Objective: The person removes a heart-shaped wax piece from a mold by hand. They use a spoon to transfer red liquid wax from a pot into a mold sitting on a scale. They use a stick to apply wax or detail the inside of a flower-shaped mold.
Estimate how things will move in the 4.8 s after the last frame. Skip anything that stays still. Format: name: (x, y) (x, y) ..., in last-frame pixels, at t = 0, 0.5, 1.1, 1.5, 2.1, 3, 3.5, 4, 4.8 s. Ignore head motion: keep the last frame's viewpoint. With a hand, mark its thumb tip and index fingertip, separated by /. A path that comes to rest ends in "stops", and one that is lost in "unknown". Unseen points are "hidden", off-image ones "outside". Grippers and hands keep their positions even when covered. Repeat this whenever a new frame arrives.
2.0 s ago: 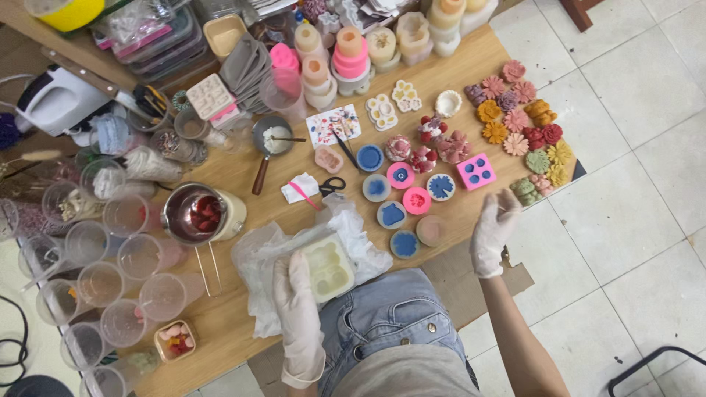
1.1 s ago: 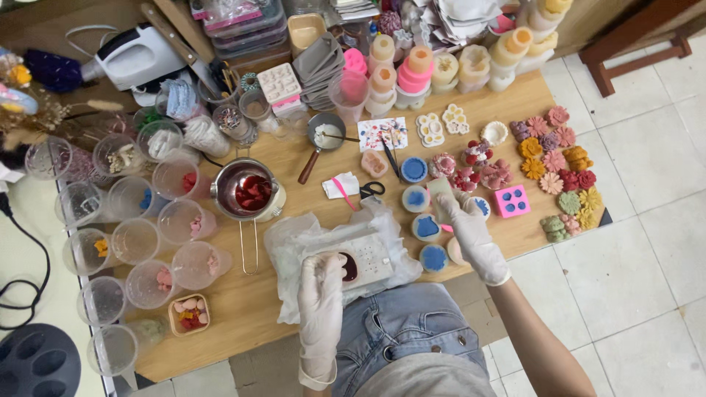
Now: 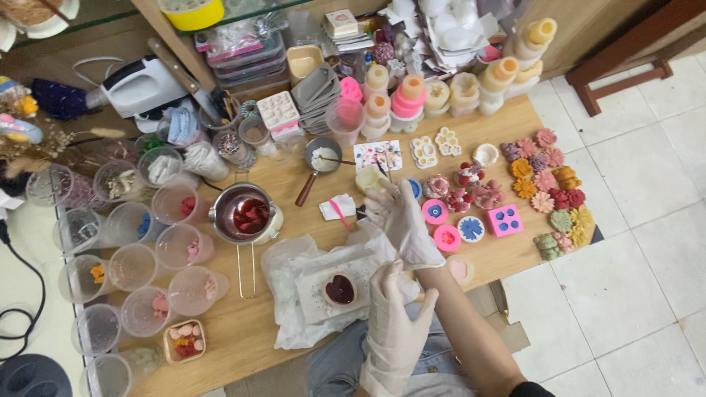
round translucent flower mold: (460, 270) (460, 270) (460, 270) (460, 270) (460, 260) (334, 267) (329, 269) (297, 303) (293, 302)
pale pink wax flower: (460, 270) (460, 270) (460, 270) (460, 270) (417, 261) (348, 246) (344, 251) hidden hidden
left hand: (427, 291)/(400, 267) (444, 279)/(437, 277) (342, 207)/(337, 200) (344, 179)/(346, 175) (356, 254)/(362, 246) (337, 271)/(315, 242) (333, 276)/(309, 248) (244, 297)/(266, 237) (247, 283)/(272, 230)
right hand: (400, 184)/(382, 181) (427, 182)/(401, 170) (378, 319)/(386, 264) (369, 318)/(377, 303) (455, 278)/(465, 239) (366, 274)/(363, 220) (353, 262)/(346, 252) (307, 338)/(311, 276) (302, 345)/(290, 297)

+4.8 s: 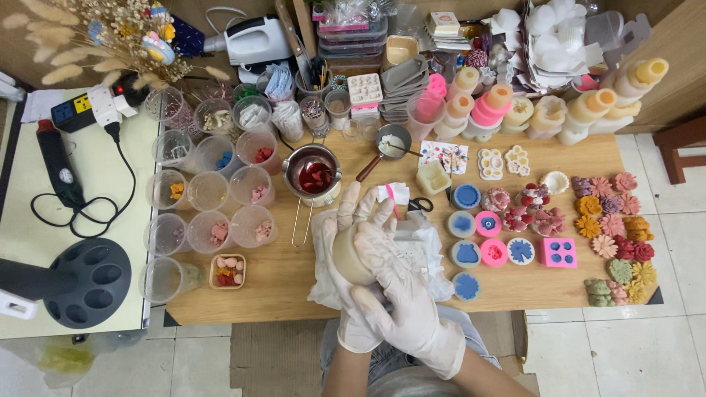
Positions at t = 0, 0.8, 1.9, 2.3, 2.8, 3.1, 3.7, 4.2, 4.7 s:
round translucent flower mold: (355, 255) (407, 249) (413, 249) (412, 252) (410, 244) (407, 250) (407, 257) (395, 239) (406, 254)
left hand: (323, 223)/(354, 186) (392, 226)/(400, 218) (399, 227)/(400, 228) (393, 224)/(400, 232) (380, 229)/(389, 226) (391, 226)/(398, 232) (395, 222)/(403, 228) (388, 229)/(384, 221) (390, 224)/(397, 229)
right hand: (357, 292)/(361, 244) (432, 240)/(414, 235) (422, 245)/(414, 226) (431, 242)/(419, 229) (432, 239)/(425, 228) (420, 241)/(417, 236) (424, 236)/(406, 235) (420, 233)/(412, 228) (426, 234)/(407, 233)

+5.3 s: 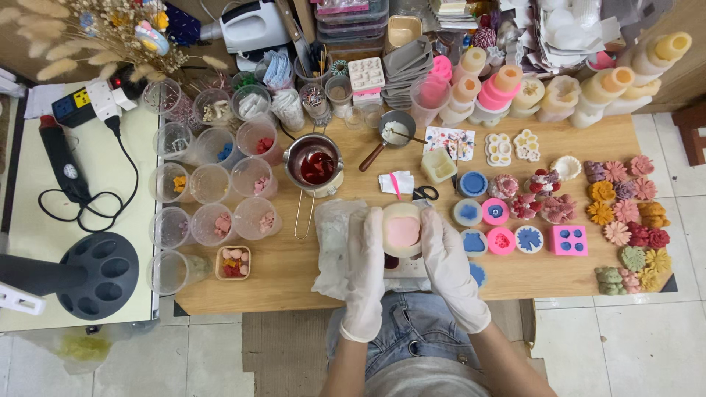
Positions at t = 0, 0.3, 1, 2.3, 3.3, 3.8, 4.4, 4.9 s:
round translucent flower mold: (402, 229) (401, 230) (404, 234) (395, 249) (400, 253) (403, 246) (410, 259) (412, 250)
pale pink wax flower: (402, 232) (403, 238) (409, 234) hidden hidden hidden (411, 258) (411, 261)
left hand: (373, 219)/(382, 219) (392, 222)/(390, 211) (413, 230)/(380, 199) (394, 265)/(386, 241) (393, 264)/(387, 242) (393, 258)/(383, 232) (409, 270)/(406, 235) (395, 251)/(399, 236)
right hand: (427, 220)/(412, 212) (427, 215)/(417, 210) (433, 219)/(415, 218) (411, 268)/(413, 254) (410, 266)/(413, 241) (411, 261)/(420, 238) (423, 294)/(448, 243) (425, 257)/(425, 242)

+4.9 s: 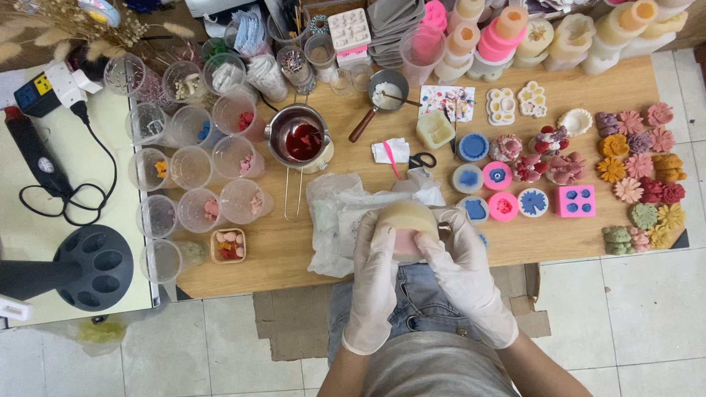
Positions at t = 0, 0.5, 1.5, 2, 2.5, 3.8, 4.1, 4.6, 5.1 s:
round translucent flower mold: (406, 229) (410, 231) (413, 225) (413, 219) (415, 211) (387, 187) (386, 183) (410, 195) (405, 195)
pale pink wax flower: (405, 241) (409, 240) (405, 236) (411, 230) (422, 252) (408, 243) (410, 237) (514, 235) (607, 220)
left hand: (387, 232)/(391, 214) (380, 229)/(390, 220) (380, 218)/(404, 205) (391, 218)/(400, 203) (390, 209)/(399, 202) (373, 206)/(393, 201) (368, 205)/(408, 226) (407, 204)/(414, 184) (409, 199)/(410, 187)
right hand: (419, 238)/(420, 220) (438, 232)/(428, 216) (437, 220)/(425, 212) (434, 213)/(426, 204) (433, 207)/(424, 200) (438, 227)/(444, 193) (409, 273)/(440, 215) (526, 250)/(558, 216) (613, 222)/(651, 219)

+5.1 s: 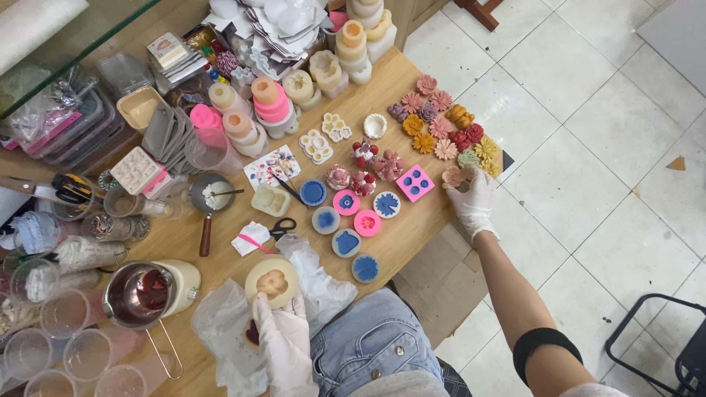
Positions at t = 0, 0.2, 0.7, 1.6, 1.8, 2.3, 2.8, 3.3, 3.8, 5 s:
round translucent flower mold: (271, 282) (274, 283) (287, 279) (325, 295) (329, 226) (288, 189) (278, 194) (277, 185) stops
pale pink wax flower: (453, 176) (452, 174) (458, 158) stops
left hand: (257, 300)/(260, 281) (262, 299)/(265, 280) (271, 298)/(272, 281) (297, 337)/(286, 318) (281, 353)/(276, 329) (255, 361)/(259, 341) (256, 349)/(257, 333) outside/(154, 394) outside outside
right hand: (447, 185)/(466, 167) (443, 182)/(463, 164) (454, 174)/(479, 158) (300, 338)/(285, 298) (299, 255)/(299, 232) (271, 214)/(257, 178) (252, 228)/(242, 196) (172, 287)/(176, 265) (199, 301)/(207, 292) (200, 286)/(206, 277)

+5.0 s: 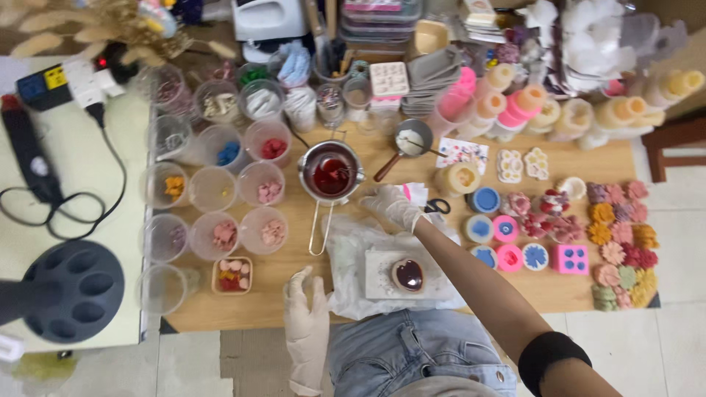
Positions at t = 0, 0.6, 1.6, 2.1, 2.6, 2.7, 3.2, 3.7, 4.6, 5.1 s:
round pink mold with red wax: (509, 258) (509, 258) (509, 258) (509, 258) (509, 258) (509, 258) (509, 258) (513, 257) (532, 292) (532, 295)
round translucent mold with blue wax: (474, 289) (474, 289) (474, 289) (474, 289) (474, 289) (474, 289) (474, 289) (474, 289) (474, 285) (506, 255)
left hand: (319, 282)/(308, 269) (577, 348)/(558, 332) (599, 374)/(593, 369) (515, 303)/(510, 292) (487, 297)/(481, 287) (490, 295)/(484, 286) (462, 295)/(455, 283) (438, 282)/(433, 272) (427, 285)/(421, 272) (426, 282)/(421, 268)
right hand: (362, 202)/(363, 198) (567, 248)/(533, 224) (616, 276)/(592, 264) (524, 305)/(536, 284) (503, 307)/(512, 277) (502, 310)/(510, 276) (519, 273)/(541, 255) (518, 271)/(538, 245) (484, 301)/(505, 274) (517, 270)/(534, 241)

